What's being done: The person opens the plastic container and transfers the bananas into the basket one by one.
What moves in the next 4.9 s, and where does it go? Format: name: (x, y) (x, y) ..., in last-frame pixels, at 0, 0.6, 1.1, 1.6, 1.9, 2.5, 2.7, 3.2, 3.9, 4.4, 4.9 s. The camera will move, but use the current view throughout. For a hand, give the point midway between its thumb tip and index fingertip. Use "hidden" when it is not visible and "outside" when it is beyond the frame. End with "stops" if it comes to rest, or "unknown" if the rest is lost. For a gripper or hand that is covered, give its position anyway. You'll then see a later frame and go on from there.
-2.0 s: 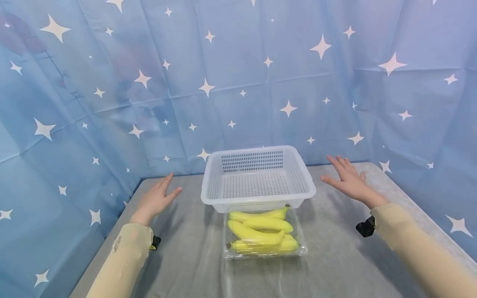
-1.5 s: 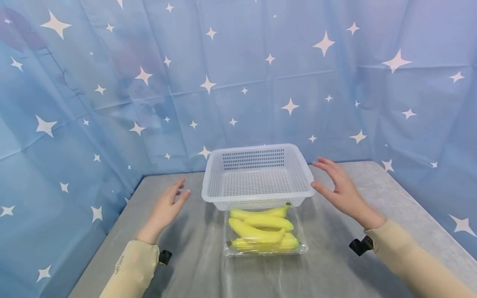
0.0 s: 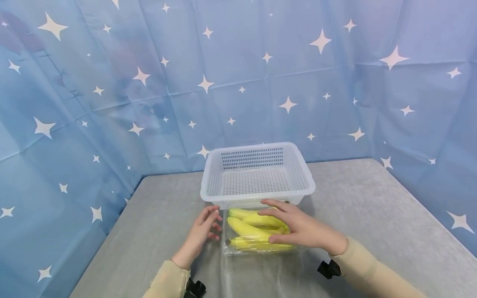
left hand: (225, 210) (227, 218) (230, 223) stops
right hand: (269, 228) (259, 237) (259, 239) (257, 239) stops

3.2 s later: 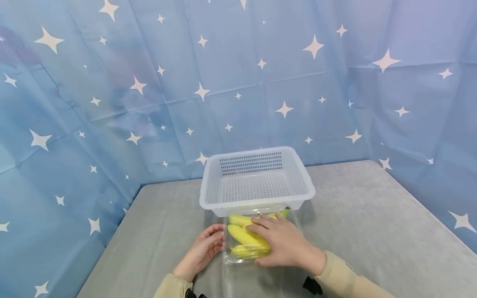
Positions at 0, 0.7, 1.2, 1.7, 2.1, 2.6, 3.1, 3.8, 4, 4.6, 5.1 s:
left hand: (231, 231) (231, 231) (230, 231) (231, 231) (230, 231) (231, 233) (231, 232) (232, 236) (232, 236) (233, 236) (234, 243)
right hand: (257, 244) (257, 243) (257, 242) (257, 242) (257, 241) (257, 242) (258, 243) (258, 240) (259, 239) (264, 233) (269, 234)

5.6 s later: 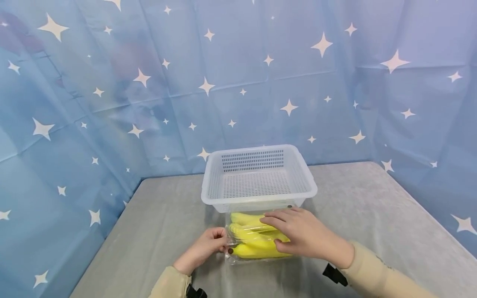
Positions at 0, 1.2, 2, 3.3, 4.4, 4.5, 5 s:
clear plastic clamshell container: (265, 238) (263, 244) (263, 245) (259, 253) (258, 257) stops
curved yellow banana: (255, 239) (254, 249) (254, 250) (250, 258) (247, 263) (246, 263) (243, 264)
left hand: (235, 244) (229, 252) (228, 254) (223, 253) (223, 248) (223, 247) (222, 243)
right hand: (274, 231) (274, 222) (283, 205) (288, 200) (297, 203) (297, 204) (302, 208)

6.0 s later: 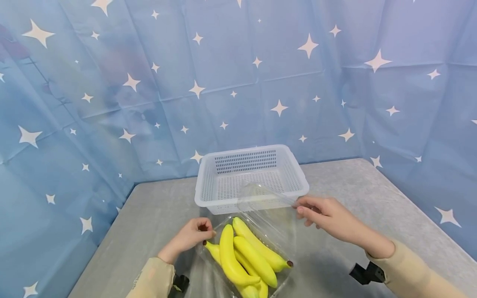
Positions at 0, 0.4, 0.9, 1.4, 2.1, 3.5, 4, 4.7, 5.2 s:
clear plastic clamshell container: (251, 257) (250, 256) (248, 255) (249, 255) (247, 254) (247, 254) (247, 254) (247, 249) (248, 247)
curved yellow banana: (230, 262) (227, 261) (224, 255) (222, 253) (217, 250) (215, 247) (215, 246) (215, 241) (215, 238)
left hand: (218, 236) (220, 232) (223, 226) (223, 222) (222, 219) (218, 221) (209, 232) (209, 228) (210, 225)
right hand: (302, 211) (306, 210) (312, 215) (318, 221) (320, 227) (326, 252) (325, 256) (324, 253) (322, 251)

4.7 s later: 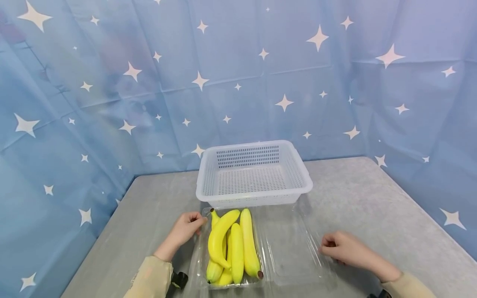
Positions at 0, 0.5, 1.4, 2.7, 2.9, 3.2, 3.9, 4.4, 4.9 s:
right hand: (326, 253) (325, 250) (320, 235) (249, 227) (242, 228) (236, 229) (227, 233) (224, 236) (221, 234)

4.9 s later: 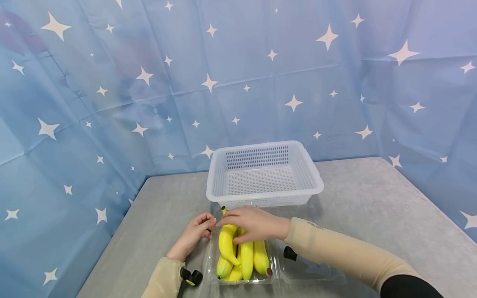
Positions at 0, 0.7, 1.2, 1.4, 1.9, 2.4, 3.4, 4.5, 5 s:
curved yellow banana: (226, 237) (226, 237) (225, 237) (223, 237) (224, 236) (227, 234) (229, 229) (227, 227) (228, 224)
right hand: (231, 234) (232, 237) (231, 237) (231, 236) (232, 234) (234, 232) (236, 226) (234, 224) (236, 221)

